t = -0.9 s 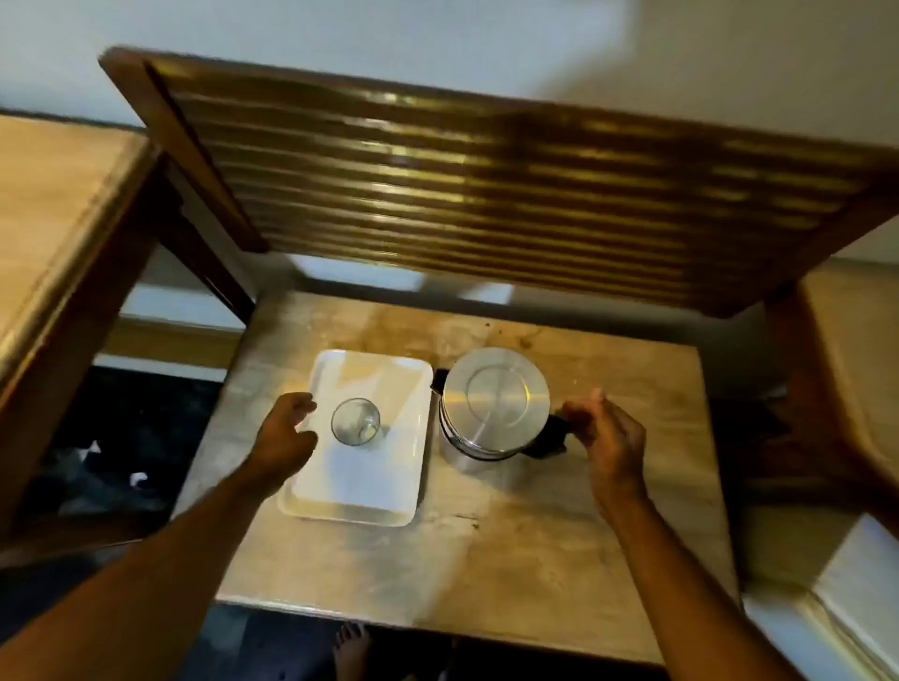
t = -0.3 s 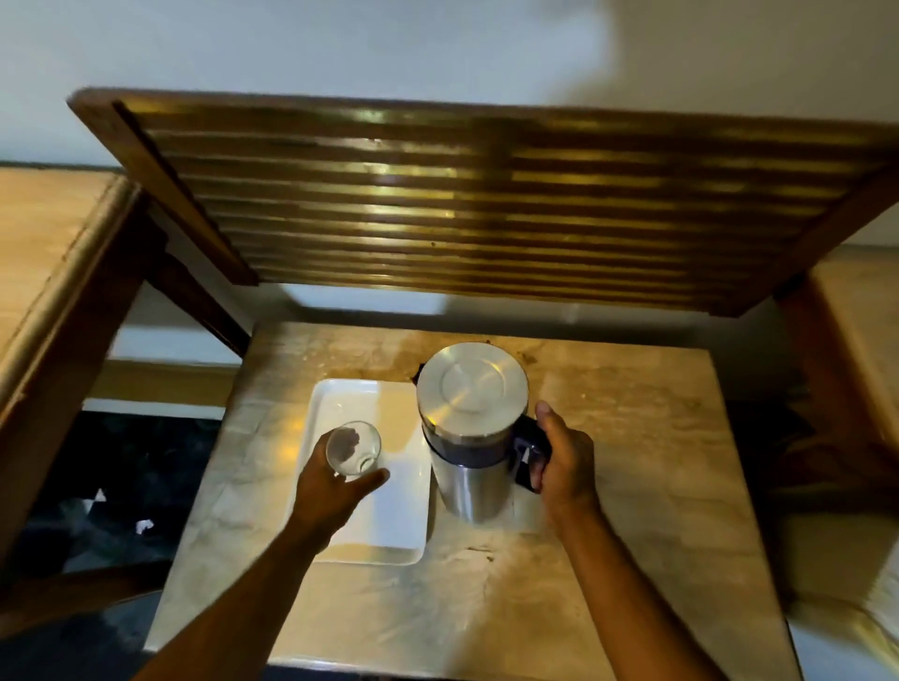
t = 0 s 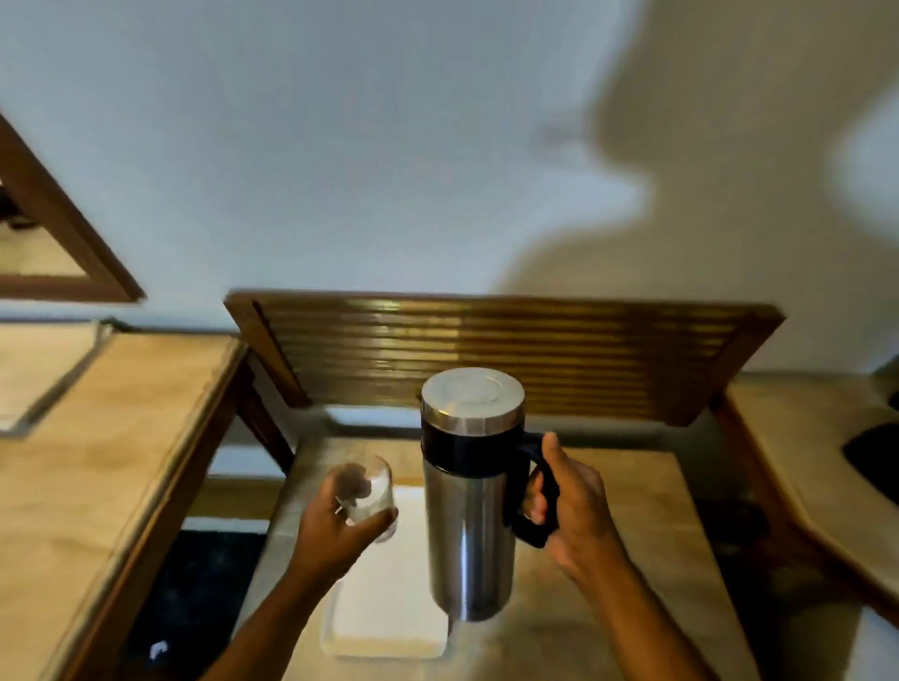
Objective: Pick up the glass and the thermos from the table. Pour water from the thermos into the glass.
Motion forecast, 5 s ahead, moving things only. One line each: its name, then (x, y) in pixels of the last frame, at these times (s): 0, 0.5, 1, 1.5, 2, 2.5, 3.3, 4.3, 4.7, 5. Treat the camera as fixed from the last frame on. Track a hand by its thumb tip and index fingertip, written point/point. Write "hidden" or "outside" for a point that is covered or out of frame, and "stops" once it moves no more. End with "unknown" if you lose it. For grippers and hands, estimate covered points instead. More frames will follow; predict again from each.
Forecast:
clear drinking glass: (369, 498) (216, 190) (194, 22) (318, 98) (285, 91) (312, 106) (318, 100) (302, 106) (313, 106) (319, 111)
steel thermos with dark blue handle: (471, 498) (467, 34) hidden hidden hidden hidden hidden hidden hidden hidden
left hand: (394, 515)/(371, 479) (266, 160)/(203, 98) outside (388, 40)/outside outside (392, 3)/outside (416, 2)/outside (382, 19)/outside (398, 31)/outside (399, 32)/outside

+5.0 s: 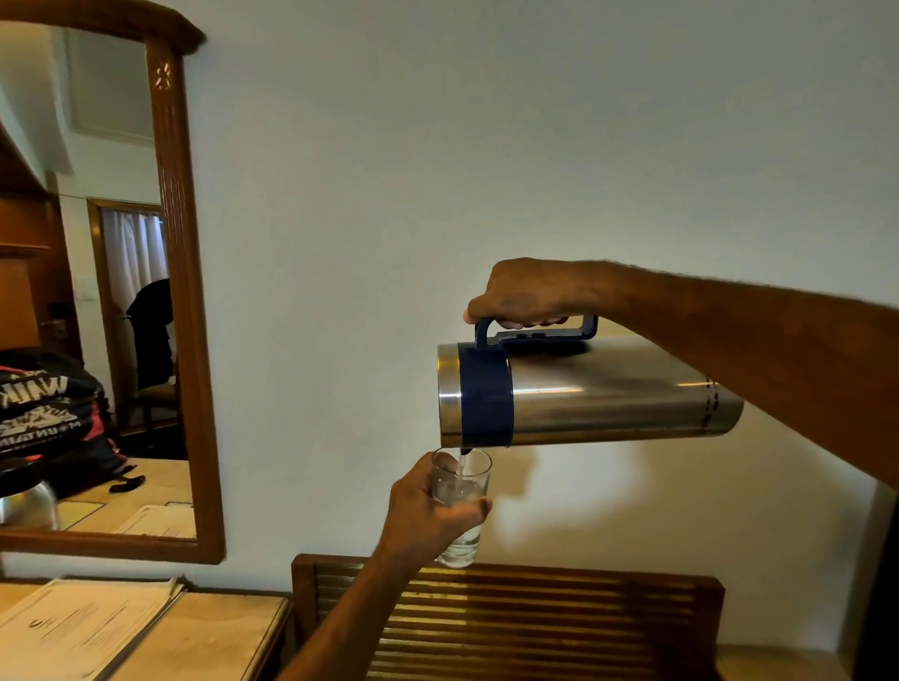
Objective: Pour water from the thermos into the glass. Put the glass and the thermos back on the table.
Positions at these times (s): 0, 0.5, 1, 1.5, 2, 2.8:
clear drinking glass: (459, 507) (461, 505) (468, 496) (469, 514) (475, 511) (459, 670)
steel thermos with dark blue handle: (586, 392) (590, 396) (596, 396) (603, 422) (619, 422) (563, 669)
left hand: (492, 502)/(465, 473) (495, 502)/(468, 466) (499, 495)/(475, 458) (501, 517)/(477, 472) (508, 512)/(483, 465) outside/(463, 637)
right hand: (466, 312)/(514, 331) (473, 315)/(517, 336) (490, 315)/(535, 330) (492, 332)/(519, 350) (507, 333)/(552, 352) (621, 604)/(630, 637)

